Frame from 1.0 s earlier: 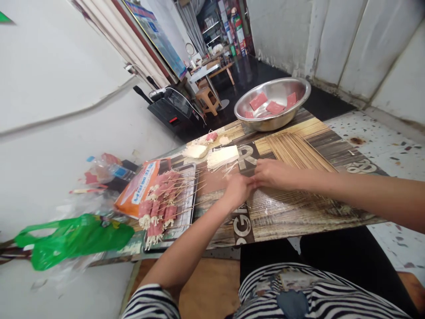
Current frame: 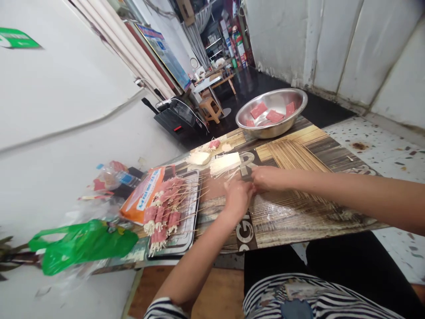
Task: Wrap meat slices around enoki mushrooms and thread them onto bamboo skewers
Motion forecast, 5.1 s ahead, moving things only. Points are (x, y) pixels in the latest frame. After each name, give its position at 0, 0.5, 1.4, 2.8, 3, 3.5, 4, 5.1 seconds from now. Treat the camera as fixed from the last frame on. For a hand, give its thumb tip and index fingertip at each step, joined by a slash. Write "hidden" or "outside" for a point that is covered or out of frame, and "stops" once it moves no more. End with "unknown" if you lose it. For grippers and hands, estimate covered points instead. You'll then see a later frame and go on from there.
meat and enoki roll: hidden hidden hidden (260, 179) (260, 179) (260, 178) (260, 179) (267, 161)
bamboo skewer: hidden hidden hidden (282, 202) (282, 201) (279, 199) (275, 196) (274, 163)
left hand: (254, 188)/(254, 191) (254, 186)/(251, 193) (255, 183)/(257, 184) (261, 181)/(263, 180) (260, 182)/(262, 181) (260, 182)/(262, 180) (260, 182)/(262, 183) (268, 158)/(268, 165)
right hand: (254, 188)/(261, 189) (253, 185)/(258, 186) (253, 183)/(258, 180) (302, 219)/(298, 216) (300, 216)/(297, 215) (297, 214)/(293, 214) (292, 210)/(288, 212) (284, 164)/(286, 167)

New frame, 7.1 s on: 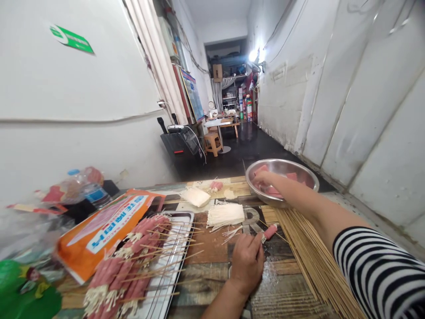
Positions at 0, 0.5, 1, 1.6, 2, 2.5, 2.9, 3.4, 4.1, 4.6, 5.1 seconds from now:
pink meat slice: hidden (261, 172) (264, 264) (271, 285) stops
small bunch of enoki mushrooms: hidden hidden hidden hidden hidden hidden hidden (227, 209) (222, 186) (247, 220) (273, 231)
left hand: (259, 244)/(266, 234) (258, 239)/(264, 231) (236, 238)/(243, 232) (228, 262)/(235, 249) (234, 265)/(242, 251) (238, 263)/(245, 249) (238, 241)/(244, 237) (236, 204)/(238, 204) (241, 201)/(243, 203) (251, 224)/(249, 211) (261, 236)/(262, 243)

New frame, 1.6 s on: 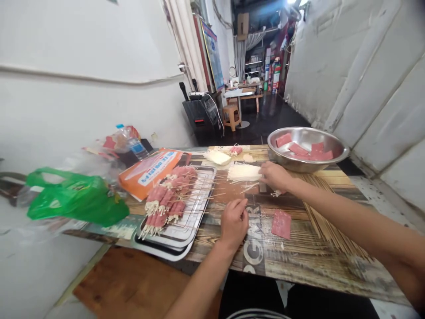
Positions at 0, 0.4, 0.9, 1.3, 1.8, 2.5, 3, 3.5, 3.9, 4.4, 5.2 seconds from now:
small bunch of enoki mushrooms: hidden hidden hidden hidden (245, 172) (243, 149) (267, 176) (290, 188) (281, 190) (282, 194) (277, 218)
left hand: (244, 209)/(250, 201) (249, 211)/(257, 203) (253, 210)/(259, 201) (254, 196)/(259, 195) (254, 169)/(255, 170) (259, 166)/(261, 169) (270, 179)/(269, 169) (277, 191)/(277, 197) (282, 194)/(283, 202) (283, 198)/(290, 202) (275, 218)/(276, 214)
right hand: (260, 179)/(262, 177) (262, 176)/(264, 177) (263, 174)/(264, 174) (264, 171)/(266, 173) (260, 172)/(263, 177) (261, 147)/(262, 151) (282, 170)/(289, 177) (296, 184)/(294, 184) (282, 191)/(285, 196) (280, 197)/(282, 203) (280, 221)/(281, 226)

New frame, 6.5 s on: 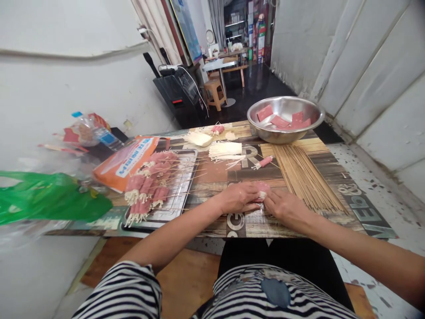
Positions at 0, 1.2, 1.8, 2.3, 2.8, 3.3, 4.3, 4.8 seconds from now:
left hand: (262, 207)/(262, 202) (260, 195)/(262, 194) (258, 194)/(262, 192) (260, 194)/(258, 198) (257, 197)/(256, 192) (255, 196)/(256, 198) (257, 192)/(255, 199) (258, 194)/(255, 193)
right hand: (267, 202)/(264, 199) (268, 204)/(258, 195) (262, 198)/(254, 198) (259, 195)/(255, 193) (255, 195)/(258, 199) (258, 197)/(255, 195) unknown

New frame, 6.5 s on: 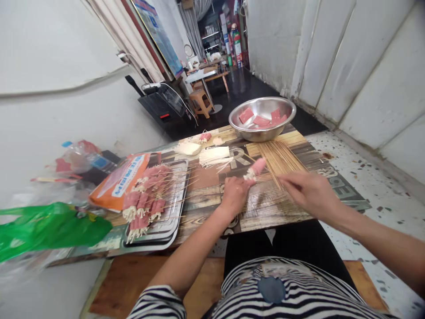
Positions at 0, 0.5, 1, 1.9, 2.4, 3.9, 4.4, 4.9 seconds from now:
meat and enoki roll: (258, 167) (265, 204) (266, 202) (254, 189) (254, 180) (258, 163) stops
bamboo skewer: (267, 171) (269, 204) (271, 202) (262, 193) (261, 184) (258, 160) stops
pink meat slice: (250, 183) (251, 182) (252, 182) (251, 183) (250, 177) (252, 162) stops
small bunch of enoki mushrooms: hidden hidden hidden (256, 179) (253, 174) (248, 165) stops
pink meat slice: hidden hidden hidden hidden hidden (261, 125) (259, 133) (256, 141)
right hand: (282, 187)/(274, 184) (291, 219)/(281, 212) (291, 220)/(281, 210) (275, 203)/(272, 203) (273, 191)/(272, 192) unknown

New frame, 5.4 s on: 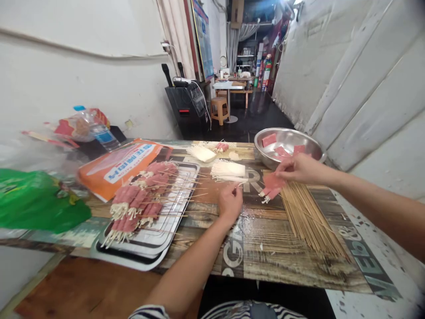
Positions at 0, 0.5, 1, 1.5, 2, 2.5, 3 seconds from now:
pink meat slice: (274, 180) (259, 220) stops
left hand: (237, 188)/(243, 183) (228, 185)/(232, 179) (223, 184)/(226, 178) (239, 180)/(240, 182) (240, 183)/(239, 186) (240, 183)/(240, 185) (243, 184)/(242, 187)
right hand: (278, 176)/(278, 181) (257, 215)/(261, 221) (242, 181)/(244, 181) (235, 181)/(241, 182) (237, 186)/(240, 187) (240, 186)/(240, 187) (243, 182)/(245, 182)

